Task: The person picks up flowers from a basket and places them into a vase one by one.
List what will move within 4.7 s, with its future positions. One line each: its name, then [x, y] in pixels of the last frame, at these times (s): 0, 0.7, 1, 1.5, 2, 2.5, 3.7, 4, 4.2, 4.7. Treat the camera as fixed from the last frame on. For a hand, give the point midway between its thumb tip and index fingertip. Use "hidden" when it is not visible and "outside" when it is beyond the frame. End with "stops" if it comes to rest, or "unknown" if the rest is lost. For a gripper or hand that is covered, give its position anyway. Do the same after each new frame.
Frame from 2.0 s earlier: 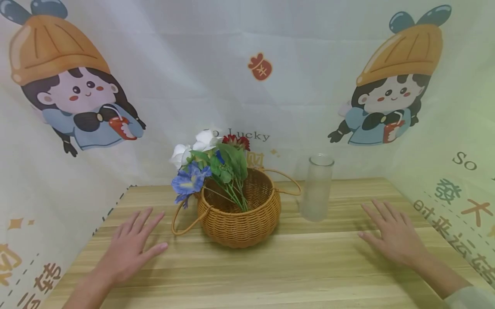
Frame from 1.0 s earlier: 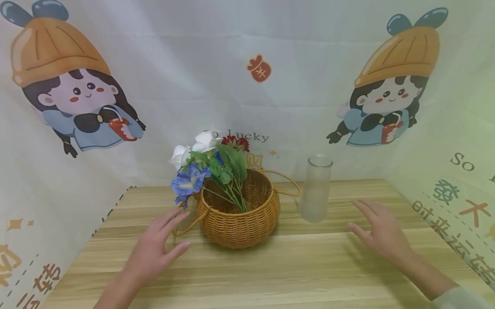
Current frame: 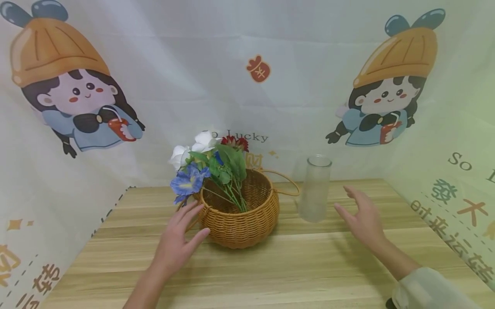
left hand: [204, 212] [209, 207] stops
right hand: [327, 193] [323, 184] [321, 182] [314, 180] [311, 179] [310, 179] [309, 181] [311, 181] [315, 181] [319, 178]

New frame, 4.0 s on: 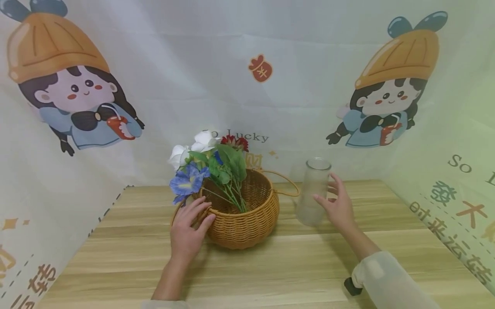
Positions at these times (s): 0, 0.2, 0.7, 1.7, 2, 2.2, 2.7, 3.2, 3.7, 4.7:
right hand: [311, 181] [315, 182] [320, 179] [278, 169] [264, 164] [254, 163] [240, 165] [232, 176] [232, 180] [229, 183]

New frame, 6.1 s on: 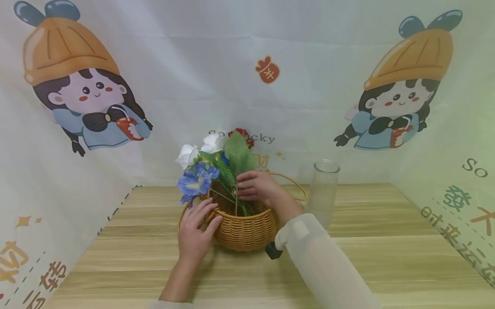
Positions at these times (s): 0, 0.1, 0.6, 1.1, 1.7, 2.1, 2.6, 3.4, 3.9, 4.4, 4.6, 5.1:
red flower with green leaves: [240, 157] [239, 155] [234, 152] [233, 149] [256, 132] [273, 120] [305, 105] [350, 86] [370, 86] [353, 105] [350, 115] [347, 122]
right hand: [232, 180] [233, 180] [229, 185] [229, 183] [242, 169] [256, 159] [280, 144] [316, 127] [330, 124] [322, 140] [320, 146] [319, 151]

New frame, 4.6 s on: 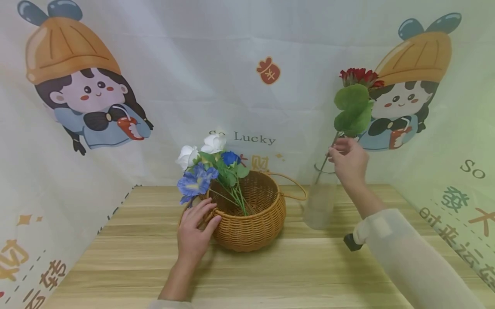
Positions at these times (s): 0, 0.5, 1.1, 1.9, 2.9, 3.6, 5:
red flower with green leaves: [350, 116] [347, 123] [339, 126] [330, 143] [324, 152] stops
right hand: [320, 146] [319, 152] [319, 154] [319, 158] [311, 157] [295, 162] [238, 173]

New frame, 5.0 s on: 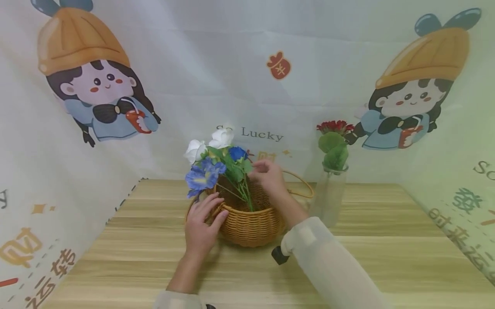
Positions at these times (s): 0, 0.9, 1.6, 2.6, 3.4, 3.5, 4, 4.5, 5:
dark blue rose: [241, 163] [242, 163] [242, 165] [245, 160] [250, 145] [252, 143] [276, 130] [297, 115] [326, 107]
right hand: [245, 169] [240, 180] [240, 181] [240, 179] [244, 170] [245, 169] [261, 159] [276, 147] [299, 138]

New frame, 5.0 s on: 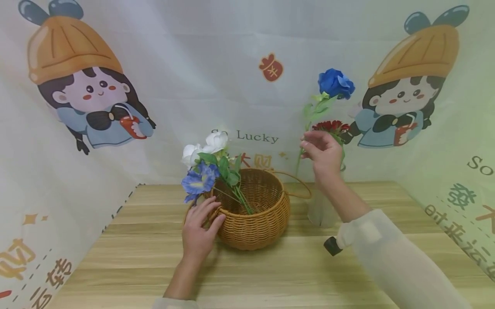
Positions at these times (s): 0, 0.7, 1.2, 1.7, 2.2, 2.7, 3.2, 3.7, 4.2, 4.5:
dark blue rose: [319, 107] [360, 103] [384, 93] [399, 90] [402, 87] [382, 117] [371, 134] [366, 133] [364, 136] [363, 139]
right hand: [293, 139] [326, 133] [344, 123] [352, 120] [355, 118] [344, 137] [337, 152] [334, 154] [331, 156] [330, 159]

